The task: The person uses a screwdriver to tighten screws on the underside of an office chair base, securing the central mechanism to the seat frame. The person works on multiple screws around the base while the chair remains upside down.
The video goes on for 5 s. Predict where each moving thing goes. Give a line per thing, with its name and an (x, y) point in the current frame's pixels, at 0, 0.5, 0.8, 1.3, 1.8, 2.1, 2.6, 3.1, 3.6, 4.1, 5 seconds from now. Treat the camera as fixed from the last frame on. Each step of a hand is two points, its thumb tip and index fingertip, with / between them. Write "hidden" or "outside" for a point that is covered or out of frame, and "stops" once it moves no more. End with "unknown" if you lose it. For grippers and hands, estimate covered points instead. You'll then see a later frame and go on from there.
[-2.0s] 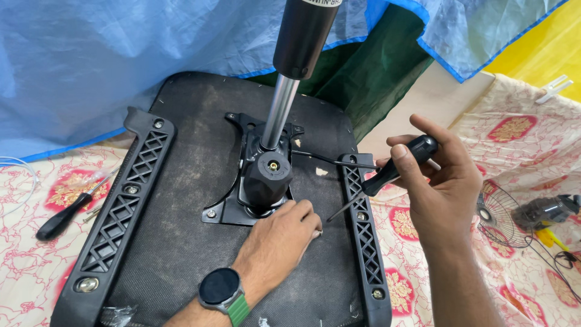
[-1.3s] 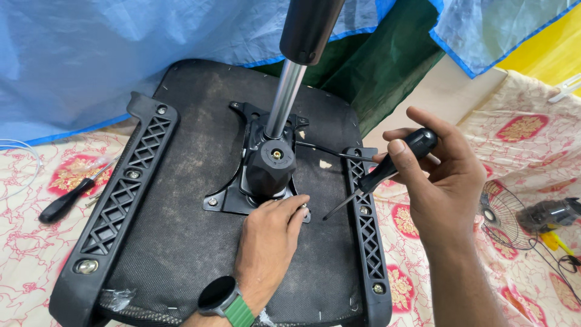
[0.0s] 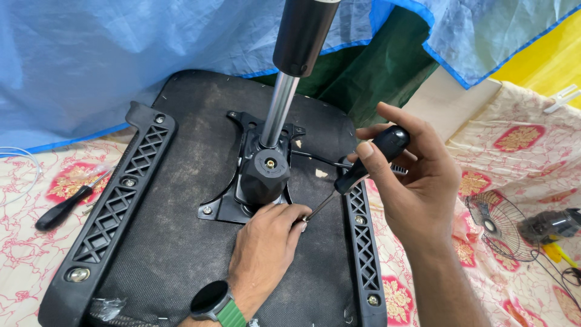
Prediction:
black-handled screwdriver: (360, 169) (357, 173) (351, 170) (348, 171) (346, 171) (345, 174) (346, 179) (348, 182) (345, 181) (345, 183) (339, 177)
right hand: (364, 149)/(381, 110) (348, 153)/(372, 122) (369, 162)/(374, 113) (356, 163)/(365, 115) (351, 158)/(364, 111) (352, 165)/(364, 111) (351, 162)/(363, 118) (348, 167)/(363, 122) (367, 176)/(369, 127) (347, 168)/(363, 122) (319, 203)/(318, 177)

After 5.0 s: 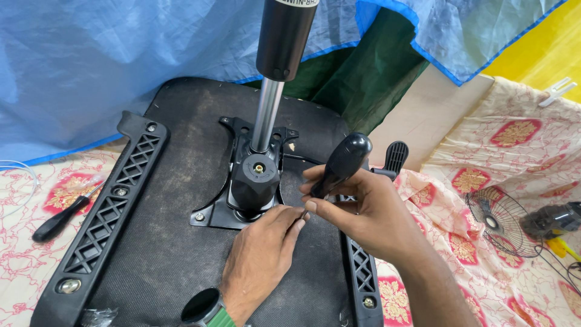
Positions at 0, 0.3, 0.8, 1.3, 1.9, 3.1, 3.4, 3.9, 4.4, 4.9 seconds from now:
black-handled screwdriver: (331, 177) (331, 174) (318, 179) (330, 181) (341, 180) (327, 176) (319, 172) (324, 175) (329, 174) (326, 178)
right hand: (312, 204)/(311, 178) (309, 203)/(312, 183) (297, 213)/(292, 202) (300, 209)/(305, 206) (305, 206)/(303, 198) (301, 208)/(297, 202) (295, 206)/(303, 207) (295, 210)/(319, 214) (300, 207)/(315, 210) (295, 209)/(314, 212)

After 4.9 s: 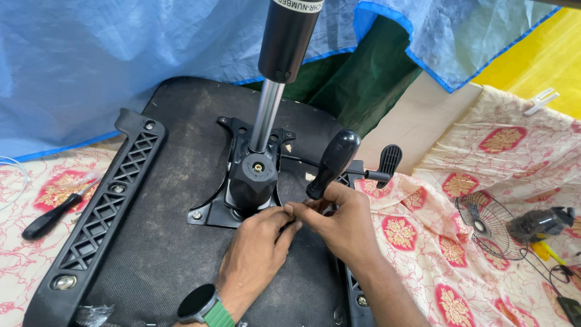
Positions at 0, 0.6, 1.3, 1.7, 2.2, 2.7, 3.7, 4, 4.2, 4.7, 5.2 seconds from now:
black-handled screwdriver: (324, 177) (315, 178) (306, 180) (322, 175) (317, 182) (295, 184) (320, 181) (314, 178) (320, 177) (320, 181) (310, 177)
right hand: (293, 207)/(311, 211) (291, 205)/(296, 201) (285, 208)/(300, 211) (297, 203)/(304, 207) (293, 208)/(305, 208) (285, 211)/(296, 212) (299, 208)/(305, 205) (293, 208)/(312, 213) (296, 206)/(299, 200) (295, 209)/(298, 203) (295, 208)/(297, 205)

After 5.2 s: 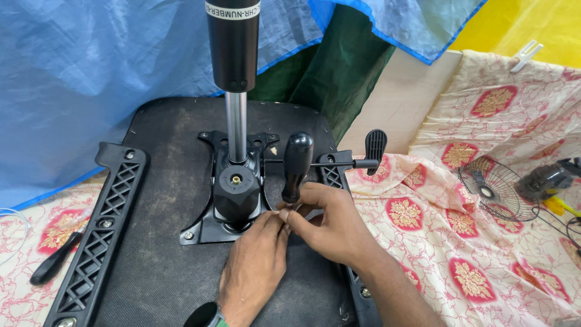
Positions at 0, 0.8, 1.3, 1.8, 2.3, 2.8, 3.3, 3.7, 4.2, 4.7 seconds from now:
black-handled screwdriver: (294, 181) (305, 182) (298, 178) (287, 183) (288, 189) (288, 187) (304, 184) (302, 175) (297, 183) (319, 189)
right hand: (284, 215)/(286, 211) (284, 214)/(293, 212) (284, 213)/(296, 216) (280, 216)/(291, 217) (278, 218)/(289, 216) (277, 216)/(296, 217) (280, 214)/(294, 214) (289, 212)/(288, 208) (282, 215)/(301, 215) (293, 219)/(306, 214)

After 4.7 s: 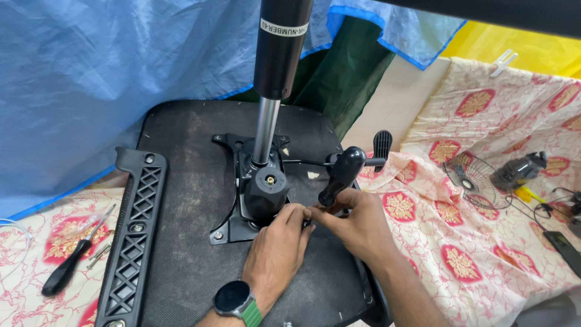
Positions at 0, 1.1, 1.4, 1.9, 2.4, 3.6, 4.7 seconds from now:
black-handled screwdriver: (334, 186) (318, 173) (321, 176) (327, 187) (331, 187) (337, 190) (329, 181)
right hand: (313, 214)/(322, 210) (306, 204)/(313, 205) (304, 204)/(303, 198) (304, 209)/(305, 208) (305, 210)/(305, 205) (307, 213)/(319, 219) (307, 209)/(312, 207)

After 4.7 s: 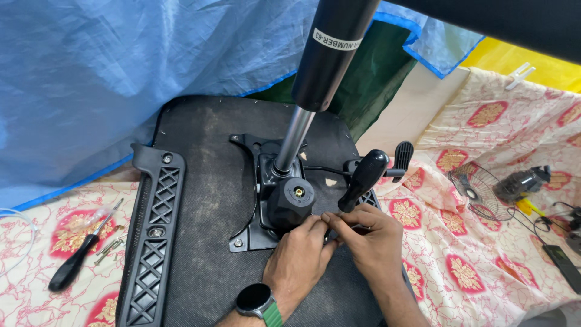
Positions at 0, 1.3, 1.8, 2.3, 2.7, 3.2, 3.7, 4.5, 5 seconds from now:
black-handled screwdriver: (354, 193) (365, 200) (367, 202) (358, 202) (353, 201) (352, 203) (354, 202) (359, 204) (362, 203)
right hand: (331, 219)/(334, 217) (350, 197)/(403, 148) (370, 189)/(383, 155) (355, 185)/(362, 151) (358, 183)/(358, 151) (355, 187)/(357, 158) (362, 184)/(361, 155) (367, 192)/(374, 160) (370, 200)/(381, 160)

